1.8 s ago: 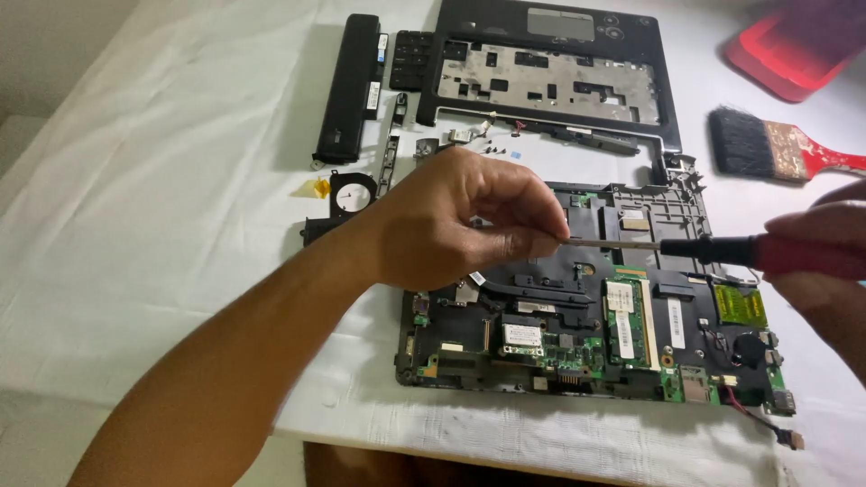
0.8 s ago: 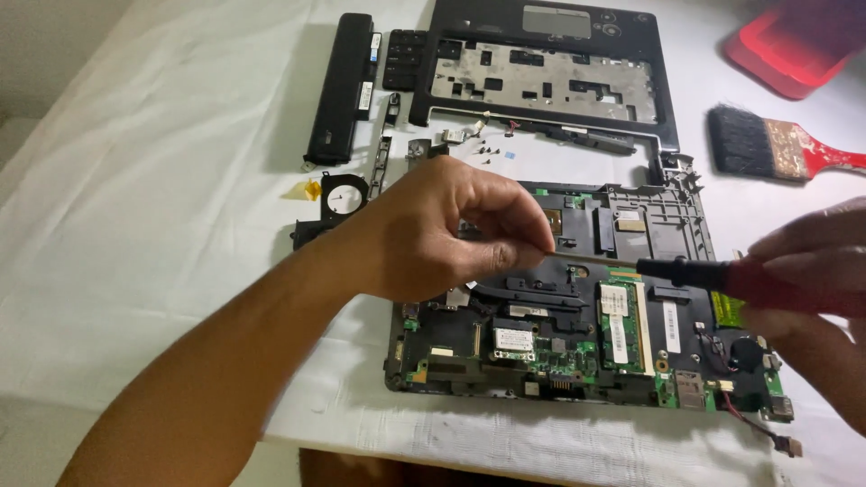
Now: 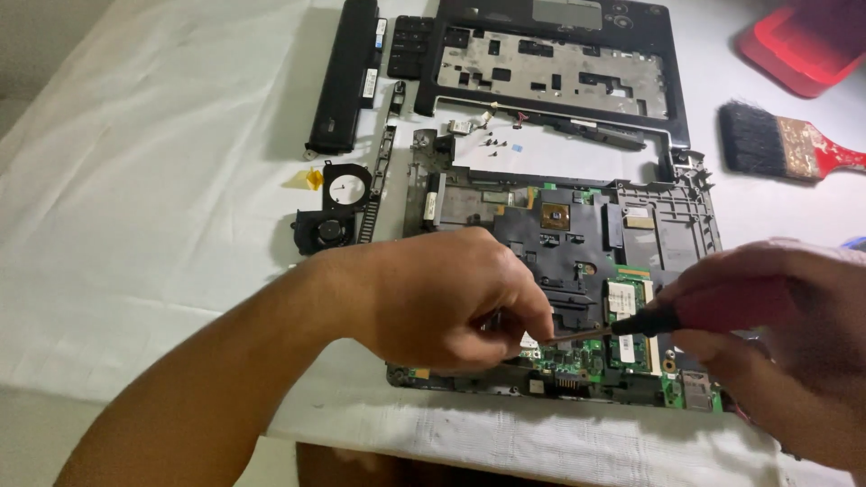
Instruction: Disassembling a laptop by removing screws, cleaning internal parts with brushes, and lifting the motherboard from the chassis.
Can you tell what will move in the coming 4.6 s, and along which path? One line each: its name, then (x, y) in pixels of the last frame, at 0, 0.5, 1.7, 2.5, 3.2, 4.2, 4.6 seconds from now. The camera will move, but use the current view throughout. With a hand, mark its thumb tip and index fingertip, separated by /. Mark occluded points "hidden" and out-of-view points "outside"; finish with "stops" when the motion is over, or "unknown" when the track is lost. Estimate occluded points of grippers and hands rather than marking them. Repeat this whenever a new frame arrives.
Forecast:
screwdriver with red and black handle: (670, 317) (652, 331) (572, 374) hidden hidden hidden (547, 364)
left hand: (507, 346)/(543, 351) (503, 351)/(473, 358) (507, 347)/(493, 369) (509, 344)/(538, 365) (505, 345)/(523, 372) (504, 342)/(516, 370) (506, 338)/(528, 365)
right hand: (683, 334)/(687, 281) (651, 350)/(660, 295) (593, 411)/(589, 391) (572, 384)/(534, 317) (557, 410)/(543, 335) (550, 420)/(523, 339) (546, 418)/(556, 376)

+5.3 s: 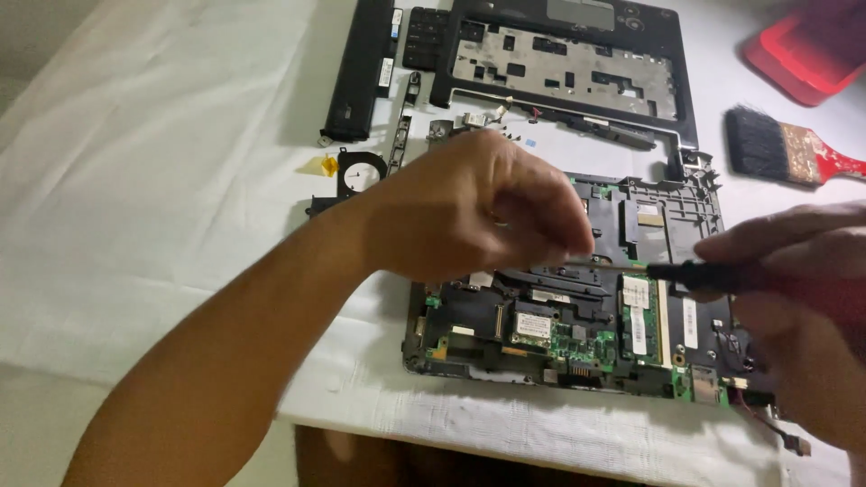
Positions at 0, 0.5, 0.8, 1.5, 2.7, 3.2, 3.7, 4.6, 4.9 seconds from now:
screwdriver with red and black handle: (717, 277) (769, 230) (770, 230) (739, 266) (617, 339) (619, 343) (609, 341) (561, 332) (548, 330)
tiny screw: hidden (598, 197) (595, 199) (595, 220) hidden hidden hidden hidden hidden
left hand: (559, 262)/(585, 260) (585, 208)/(588, 194) (582, 215)/(592, 191) (585, 233)/(593, 219) (517, 319)/(531, 334) (518, 324)/(534, 336) (518, 325)/(534, 339) (544, 362)/(552, 356) (543, 378)/(554, 350)
right hand: (756, 304)/(747, 283) (848, 221)/(810, 203) (863, 225)/(801, 205) (803, 281)/(775, 250) (606, 371)/(614, 300) (601, 376)/(610, 302) (593, 378)/(595, 299) (542, 356)/(552, 297) (545, 356)/(530, 292)

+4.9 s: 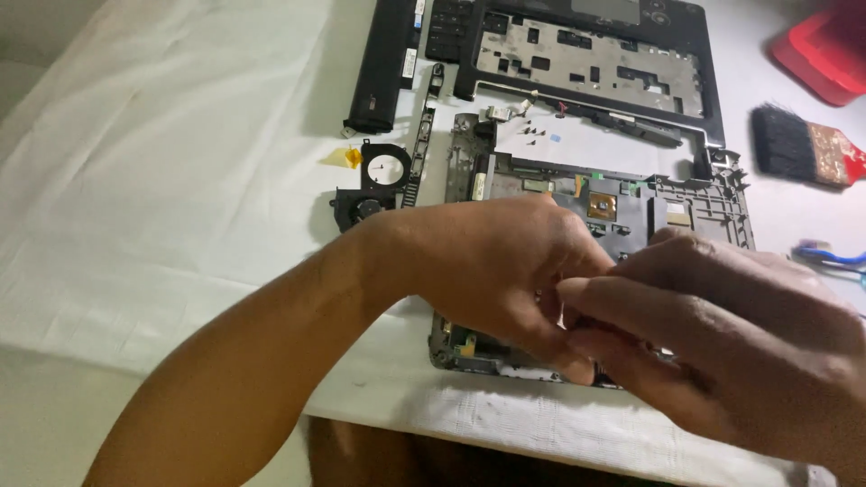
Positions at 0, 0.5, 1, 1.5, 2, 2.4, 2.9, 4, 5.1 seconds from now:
screwdriver with red and black handle: (589, 326) (602, 329) (608, 312) (597, 322) (585, 333) (579, 336) hidden (846, 219) (846, 219)
blue toothbrush: (843, 258) (843, 258) (843, 258) (843, 258) (843, 258) (843, 258) (843, 258) (843, 258) outside
left hand: (581, 375)/(591, 347) (577, 356)/(581, 351) (599, 360)/(624, 350) (593, 369)/(632, 349) (584, 373)/(606, 360) (573, 374)/(606, 355) (538, 309)/(594, 265) (546, 312)/(587, 268) (544, 311)/(581, 258)
right hand: (584, 352)/(572, 288) (598, 346)/(587, 282) (609, 336)/(617, 277) (625, 363)/(616, 306) (602, 371)/(607, 326) (600, 377)/(616, 338) (603, 388)/(629, 358) outside outside

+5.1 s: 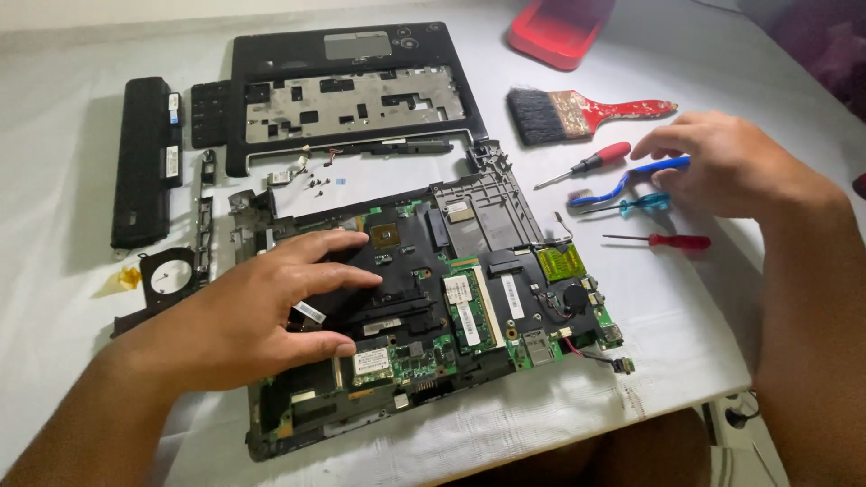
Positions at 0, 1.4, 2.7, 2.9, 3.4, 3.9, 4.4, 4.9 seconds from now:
blue toothbrush: (632, 176) (686, 329) (559, 319) (546, 286) (542, 275) (510, 289) (505, 305) (489, 335)
right hand: (653, 184)/(630, 171) (713, 323)/(678, 323) (595, 303)/(560, 310) (577, 268)/(546, 273) (572, 256)/(547, 263) (556, 274)/(523, 281) (545, 286)/(511, 295) (541, 307)/(512, 321)

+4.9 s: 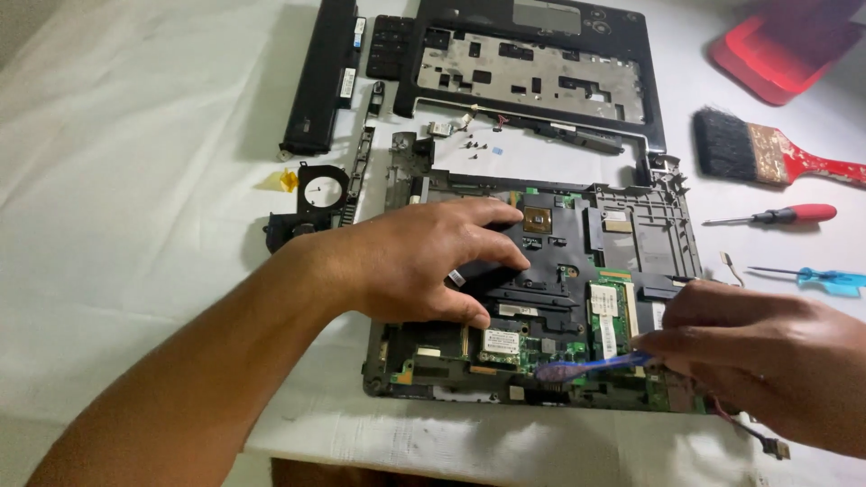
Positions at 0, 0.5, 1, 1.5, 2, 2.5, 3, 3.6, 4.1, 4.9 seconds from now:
blue toothbrush: (626, 360) (630, 383) (608, 348) (592, 337) (576, 335) (570, 318) (551, 302) (579, 311) (532, 319) (498, 329)
left hand: (482, 329)/(525, 270) (481, 330)/(524, 272) (482, 330)/(523, 274) (481, 330)/(524, 273) (495, 317)/(526, 276) (483, 296)/(525, 278) (450, 277)/(524, 274) (468, 283)/(528, 270) (482, 285)/(526, 257) (490, 281)/(528, 255)
right hand: (692, 351)/(644, 353) (690, 357)/(650, 356) (658, 344)/(617, 335) (630, 328)/(597, 321) (622, 332)/(581, 325) (634, 341)/(585, 313) (612, 329)/(564, 305) (638, 322)/(599, 304) (595, 343)/(551, 320) (557, 341)/(512, 323)

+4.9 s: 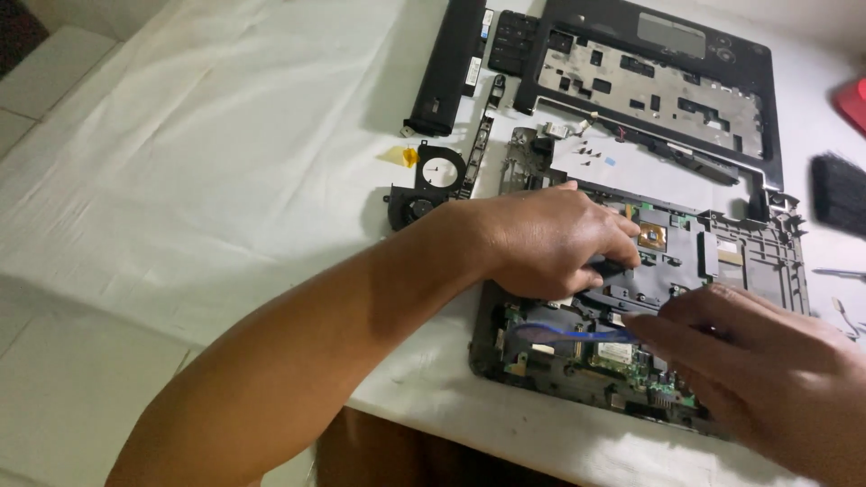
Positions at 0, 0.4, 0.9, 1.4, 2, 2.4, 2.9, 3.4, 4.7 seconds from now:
blue toothbrush: (606, 335) (584, 298) (615, 251) (616, 234) (665, 270) (707, 261) (731, 244) (841, 277) outside
left hand: (600, 287)/(639, 269) (678, 233)/(689, 193) (697, 206)/(698, 188) (589, 209)/(585, 199) (529, 299)/(480, 251) (527, 297)/(490, 259) (527, 292)/(499, 259) (528, 290)/(500, 267) (544, 146)/(532, 150)
right hand: (671, 357)/(625, 332) (675, 342)/(618, 286) (677, 300)/(626, 232) (663, 277)/(636, 235) (727, 287)/(686, 260) (755, 289)/(720, 269) (782, 258)/(752, 237) outside outside

